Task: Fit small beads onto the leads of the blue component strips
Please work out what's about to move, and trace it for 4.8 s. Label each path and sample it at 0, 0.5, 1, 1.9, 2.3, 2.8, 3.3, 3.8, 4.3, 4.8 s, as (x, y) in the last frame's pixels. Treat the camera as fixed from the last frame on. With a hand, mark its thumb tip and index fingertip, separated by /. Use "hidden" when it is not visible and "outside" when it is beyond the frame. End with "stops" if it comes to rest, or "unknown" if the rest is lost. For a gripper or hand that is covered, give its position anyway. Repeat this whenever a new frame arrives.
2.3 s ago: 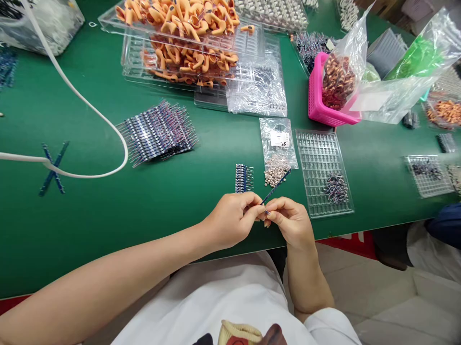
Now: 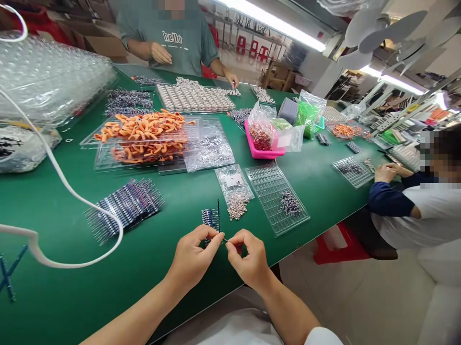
thin blue edge strip: (218, 217) (217, 214) (214, 205) (24, 264) stops
blue component strip with leads: (210, 223) (210, 223) (210, 223) (210, 223) (211, 226) (207, 230) (226, 246) (223, 234) (210, 248) (211, 246)
small blue leaded component: (226, 241) (292, 204) hidden hidden hidden hidden hidden hidden hidden hidden
left hand: (222, 234)/(219, 246) (225, 231)/(226, 239) (217, 224)/(217, 230) (179, 238)/(179, 223) (214, 235)/(212, 207) (211, 234)/(200, 218) (231, 251)/(231, 221) (233, 234)/(220, 215) (223, 225)/(218, 223) (222, 227)/(217, 223)
right hand: (230, 245)/(230, 249) (294, 205)/(294, 205) (269, 219)/(270, 213) (241, 234)/(239, 235) (242, 234)/(239, 236) (242, 235)/(239, 236) (237, 253)/(235, 240) (231, 248)/(227, 250) (247, 228)/(238, 221) (235, 224)/(229, 220)

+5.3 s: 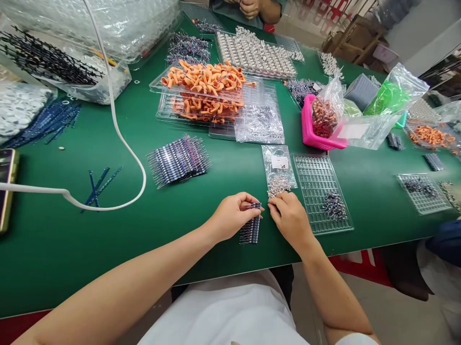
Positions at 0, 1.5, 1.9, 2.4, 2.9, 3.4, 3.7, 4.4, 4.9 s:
blue component strip with leads: (250, 224) (267, 233) (264, 233) (262, 234) (264, 234) (263, 234) (263, 235) stops
left hand: (262, 211)/(259, 206) (278, 225)/(269, 222) (273, 228)/(270, 225) (274, 227)/(273, 223) (273, 225)/(272, 224) stops
right hand: (272, 203)/(267, 204) (276, 220)/(279, 221) (276, 220)/(278, 219) (280, 223)/(279, 227) (278, 224)/(277, 227) stops

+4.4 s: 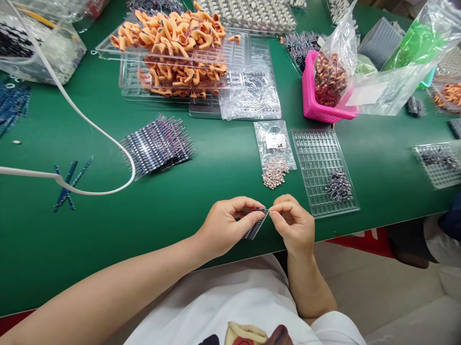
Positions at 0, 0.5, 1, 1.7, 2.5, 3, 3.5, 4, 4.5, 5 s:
blue component strip with leads: (254, 224) (254, 226) (252, 231) (251, 236) (252, 237) (250, 230) (253, 231) (261, 236) (252, 227) (251, 226)
small blue leaded component: hidden hidden hidden hidden hidden (264, 211) (265, 213) (274, 222) (346, 185) hidden
left hand: (265, 214)/(266, 212) (264, 213)/(265, 214) (262, 214)/(261, 222) (264, 218)/(264, 228) (263, 220)/(263, 231) (263, 212)/(264, 217) (268, 217)/(262, 220) (271, 227)/(266, 232) (267, 213)/(259, 216) (266, 212)/(259, 215)
right hand: (271, 211)/(271, 214) (271, 211)/(270, 215) (267, 216)/(267, 215) (265, 220)/(266, 219) (264, 221)/(267, 221) (267, 211)/(267, 213) (272, 215)/(272, 217) (283, 223)/(283, 225) (352, 188)/(351, 185) (279, 195)/(273, 191)

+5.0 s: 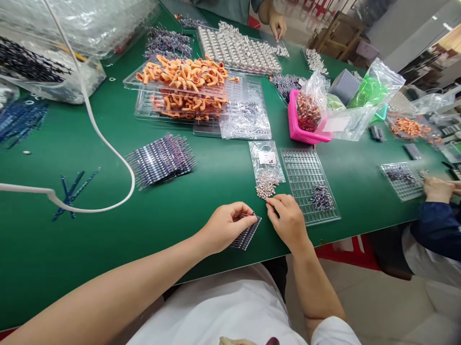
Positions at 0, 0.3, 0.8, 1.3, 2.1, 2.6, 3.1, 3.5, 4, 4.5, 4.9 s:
small pale bead: hidden hidden (266, 206) (265, 210) (265, 210) (265, 210) (264, 216) (263, 215) (263, 216) (262, 217) hidden
left hand: (259, 218)/(253, 222) (258, 217)/(253, 221) (258, 220)/(255, 222) (261, 227)/(259, 231) (261, 230)/(261, 233) (260, 229)/(261, 232) (260, 216)/(255, 217) (260, 218)/(255, 218) (260, 218)/(255, 219) (259, 218)/(254, 220) (259, 220)/(255, 227)
right hand: (270, 204)/(265, 201) (268, 203)/(264, 200) (270, 207)/(268, 211) (267, 213)/(266, 217) (268, 216)/(267, 212) (266, 215)/(266, 213) (267, 216)/(267, 219) (266, 217)/(265, 219) (265, 218)/(265, 219) (264, 218)/(265, 220) (262, 225)/(261, 225)

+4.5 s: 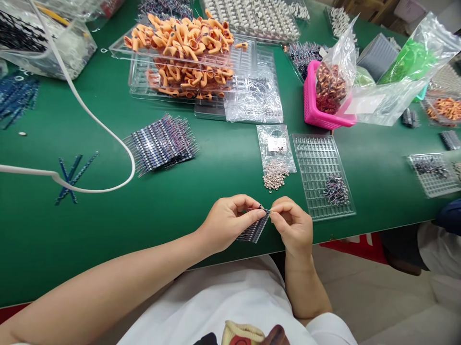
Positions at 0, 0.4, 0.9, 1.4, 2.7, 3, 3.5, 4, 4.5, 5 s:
blue component strip with leads: (254, 226) (252, 233) (252, 235) (252, 235) (253, 223) (255, 226) (259, 231) (253, 223) (249, 220) (249, 219)
small blue leaded component: hidden hidden hidden hidden (264, 209) (266, 215) (271, 220) (348, 193) hidden hidden
left hand: (267, 213)/(261, 214) (266, 215)/(261, 221) (265, 217)/(262, 226) (264, 218)/(262, 227) (264, 213)/(262, 209) (265, 218)/(262, 222) (268, 223)/(262, 227) (266, 212)/(258, 215) (264, 207)/(255, 211) (263, 206)/(256, 210)
right hand: (271, 212)/(272, 214) (269, 219)/(268, 218) (265, 222)/(265, 219) (265, 223)/(266, 221) (269, 211)/(269, 213) (271, 215)/(270, 216) (280, 219)/(278, 221) (353, 193)/(350, 193) (287, 200)/(282, 198) (275, 197)/(269, 194)

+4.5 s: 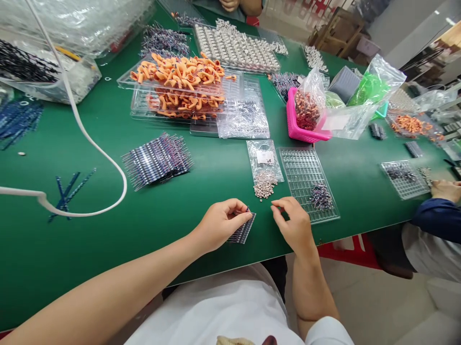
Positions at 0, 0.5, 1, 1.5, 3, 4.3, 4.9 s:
blue component strip with leads: (241, 227) (241, 226) (241, 227) (243, 230) (248, 226) (246, 229) (247, 235)
small pale bead: hidden hidden (261, 201) (263, 210) (261, 211) (262, 209) (264, 206)
left hand: (254, 214)/(247, 219) (253, 213)/(248, 218) (254, 215)/(248, 218) (259, 231)/(257, 233) (258, 225)/(254, 226) (256, 228)/(257, 230) (254, 235)/(260, 236)
right hand: (276, 207)/(271, 205) (265, 205)/(260, 202) (265, 202)/(262, 208) (265, 214)/(264, 217) (263, 215)/(263, 213) (264, 213)/(262, 217) (267, 213)/(265, 214)

